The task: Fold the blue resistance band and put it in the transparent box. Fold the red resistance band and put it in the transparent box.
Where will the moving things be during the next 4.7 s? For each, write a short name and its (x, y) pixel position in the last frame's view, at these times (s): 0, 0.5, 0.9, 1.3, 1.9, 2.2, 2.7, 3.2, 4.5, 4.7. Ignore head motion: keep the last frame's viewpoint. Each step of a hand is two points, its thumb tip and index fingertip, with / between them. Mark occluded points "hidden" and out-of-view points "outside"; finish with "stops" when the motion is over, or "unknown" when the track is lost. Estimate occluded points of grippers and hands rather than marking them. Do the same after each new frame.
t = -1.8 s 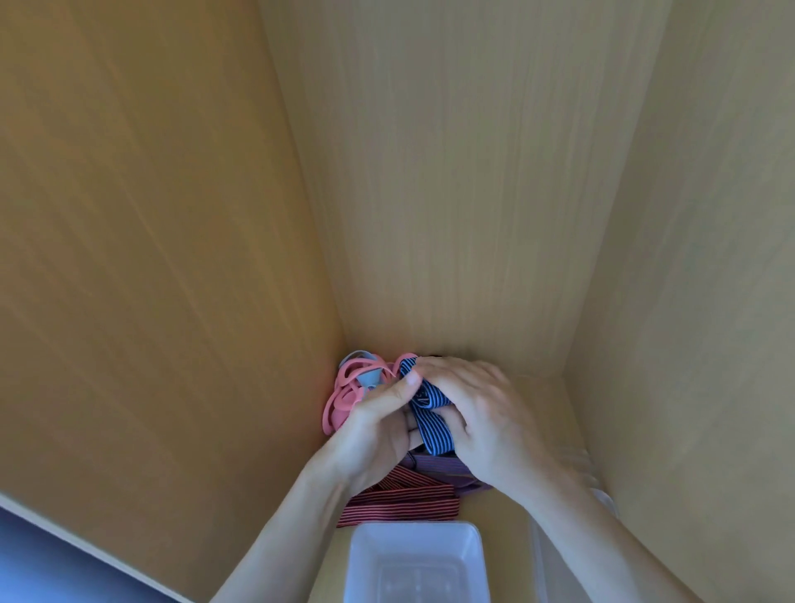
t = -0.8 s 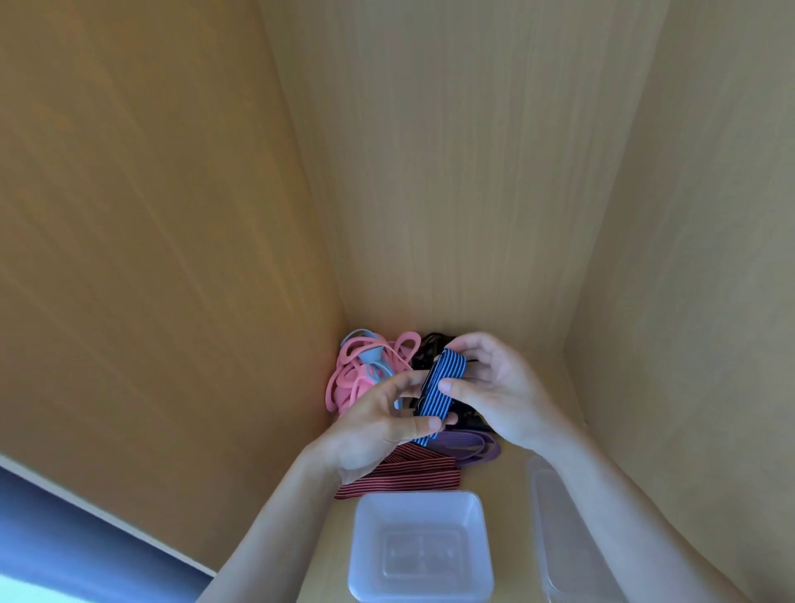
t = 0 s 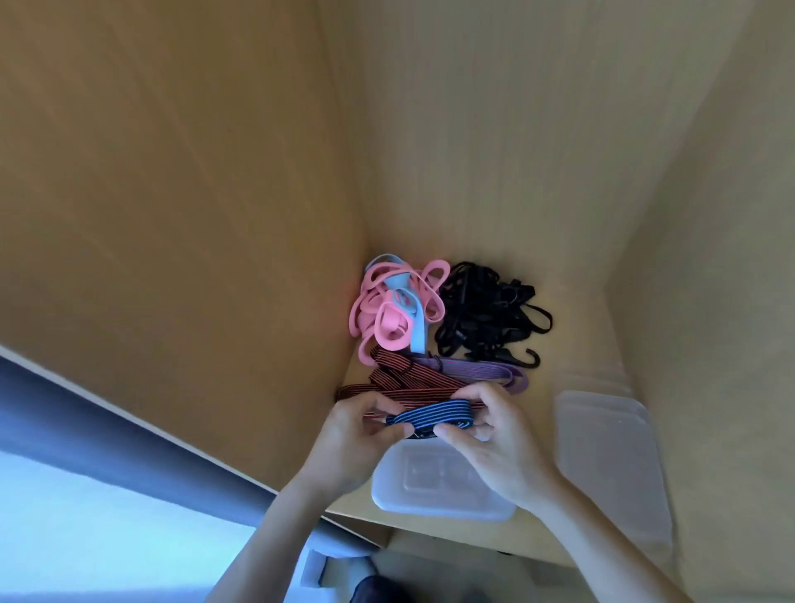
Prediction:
blue striped resistance band: (431, 416) (426, 441) (429, 448) (434, 449) (430, 444) (430, 443) (430, 447) (422, 449) stops
red striped resistance band: (410, 397) (410, 397) (410, 397) (410, 397) (410, 397) (410, 397) (410, 397) (410, 397) (410, 285) (414, 271)
left hand: (409, 427)/(401, 415) (394, 441)/(405, 420) (378, 448)/(406, 423) (381, 453)/(406, 425) (390, 441)/(408, 421) (391, 441)/(407, 412) (386, 447)/(411, 415) (397, 472)/(407, 396) (360, 400)/(376, 380) (382, 389)/(390, 368)
right hand: (437, 425)/(448, 402) (445, 448)/(446, 429) (444, 452)/(445, 437) (454, 474)/(457, 452) (449, 459)/(452, 433) (447, 454)/(445, 412) (444, 454)/(441, 418) (437, 455)/(444, 401) (411, 300)/(411, 302) (412, 266)/(414, 271)

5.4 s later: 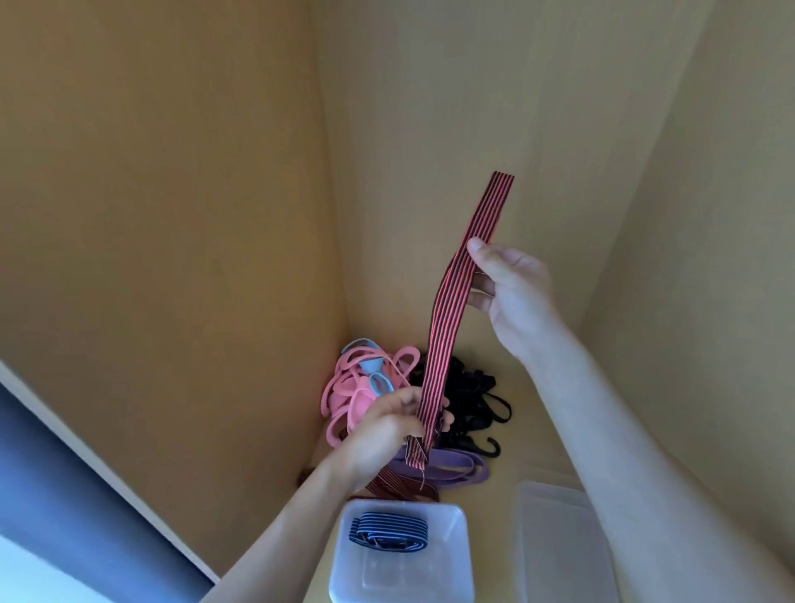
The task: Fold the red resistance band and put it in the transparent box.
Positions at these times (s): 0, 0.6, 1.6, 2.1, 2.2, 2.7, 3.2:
red striped resistance band: (450, 311) (478, 340) (462, 347) (469, 336) (464, 336) (483, 302) (481, 292)
left hand: (420, 437)/(443, 412) (381, 417)/(397, 419) (434, 317)/(423, 313) (461, 293)/(444, 287) (459, 288)/(442, 279) (483, 259)/(470, 245) (475, 251)/(474, 236)
right hand: (468, 246)/(469, 258) (519, 301)/(531, 311) (510, 362)/(499, 358) (465, 307)/(450, 305) (459, 311)/(441, 305) (459, 229)/(459, 214) (457, 217)/(452, 208)

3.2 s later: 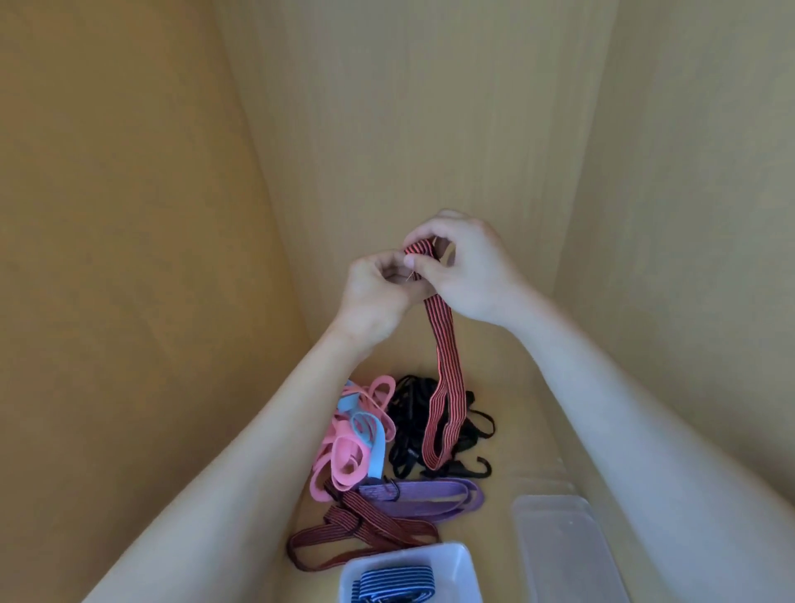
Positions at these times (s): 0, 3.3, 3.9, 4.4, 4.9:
red striped resistance band: (443, 336) (410, 312) (421, 317) (421, 330) (421, 344)
right hand: (408, 260)/(402, 251) (426, 248)/(425, 224) unknown

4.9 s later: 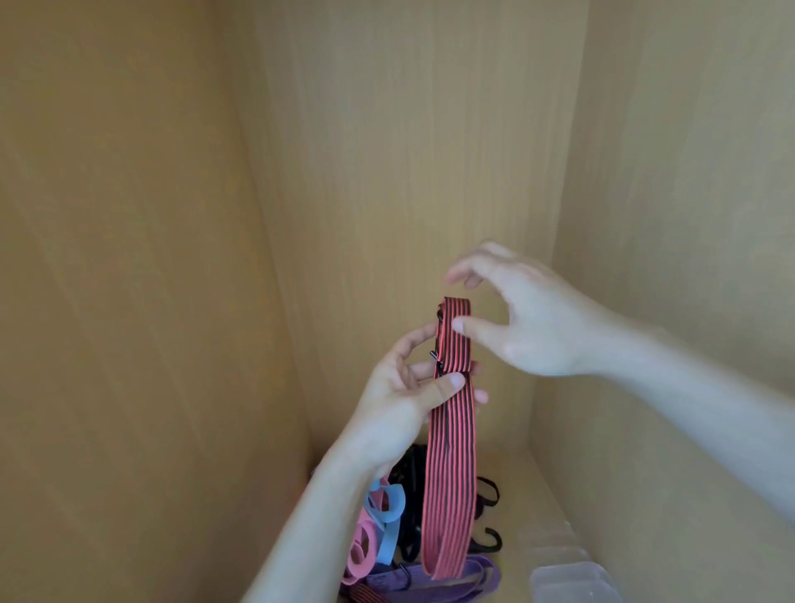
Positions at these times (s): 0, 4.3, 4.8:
red striped resistance band: (453, 416) hidden outside

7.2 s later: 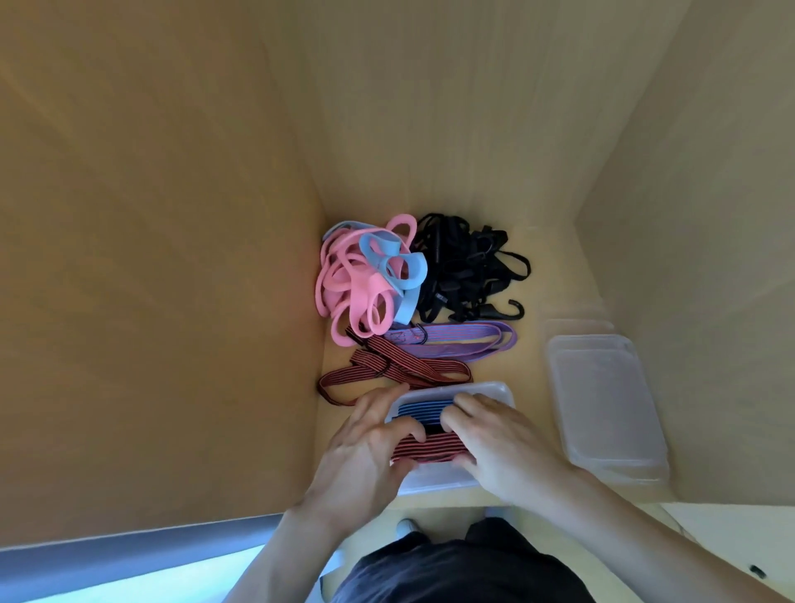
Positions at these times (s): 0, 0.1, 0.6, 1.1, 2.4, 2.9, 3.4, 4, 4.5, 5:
red striped resistance band: (430, 448) (428, 443) (434, 440) (437, 434) stops
red striped resistance band: (390, 367) (390, 367) (390, 367) (390, 367) (390, 367) (390, 367) (373, 357) (385, 352) (434, 288) (543, 231)
left hand: (415, 463)/(422, 443) (415, 458)/(416, 433) (417, 469)/(411, 438) (414, 482)/(412, 451) (417, 453)/(413, 409) (427, 441)/(409, 396) (373, 439)/(361, 421) (360, 417)/(360, 406) (360, 290)/(404, 307) (468, 134)/(474, 125)
right hand: (452, 456)/(449, 429) (449, 451)/(446, 424) (454, 444)/(447, 420) (456, 433)/(447, 403) (450, 442)/(458, 419) (453, 391)/(469, 386) (385, 365)/(403, 338) (392, 358)/(398, 354) (432, 305)/(417, 298) (508, 197)/(505, 193)

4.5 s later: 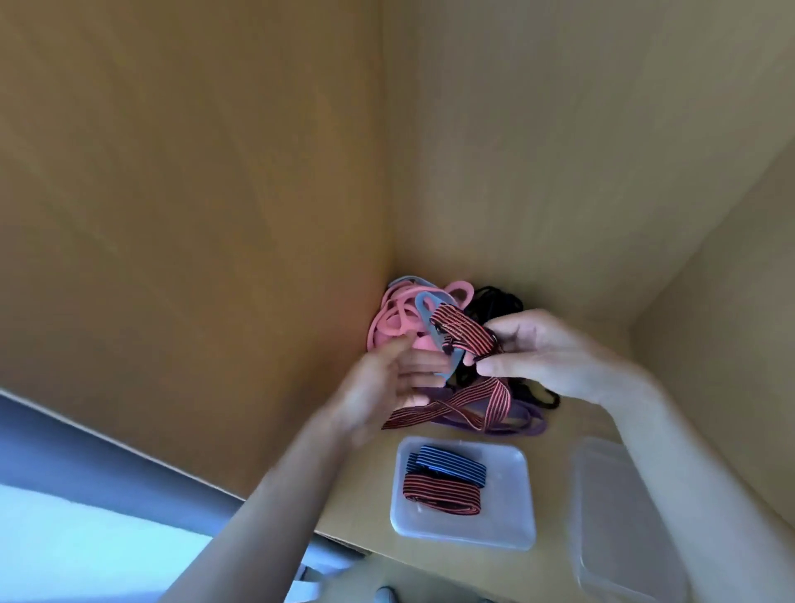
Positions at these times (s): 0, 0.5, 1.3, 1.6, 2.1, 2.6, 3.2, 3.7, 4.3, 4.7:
red striped resistance band: (478, 354) (580, 333) (624, 274) (628, 285) (612, 279) (636, 290) (634, 225) (634, 215) (652, 203) (634, 239)
left hand: (413, 338)/(447, 363) (536, 238)/(544, 230) outside outside outside (658, 102)/(721, 44) (755, 17)/(712, 41) (642, 33)/(674, 26) (700, 67)/(697, 41) (687, 92)/(698, 81)
right hand: (473, 369)/(461, 358) (561, 294)/(559, 291) (733, 86)/(715, 67) (725, 72)/(714, 60) outside/(733, 39) (754, 69)/(793, 98) (690, 94)/(687, 106) (697, 55)/(717, 58) (701, 70)/(700, 95) (703, 53)/(708, 39)

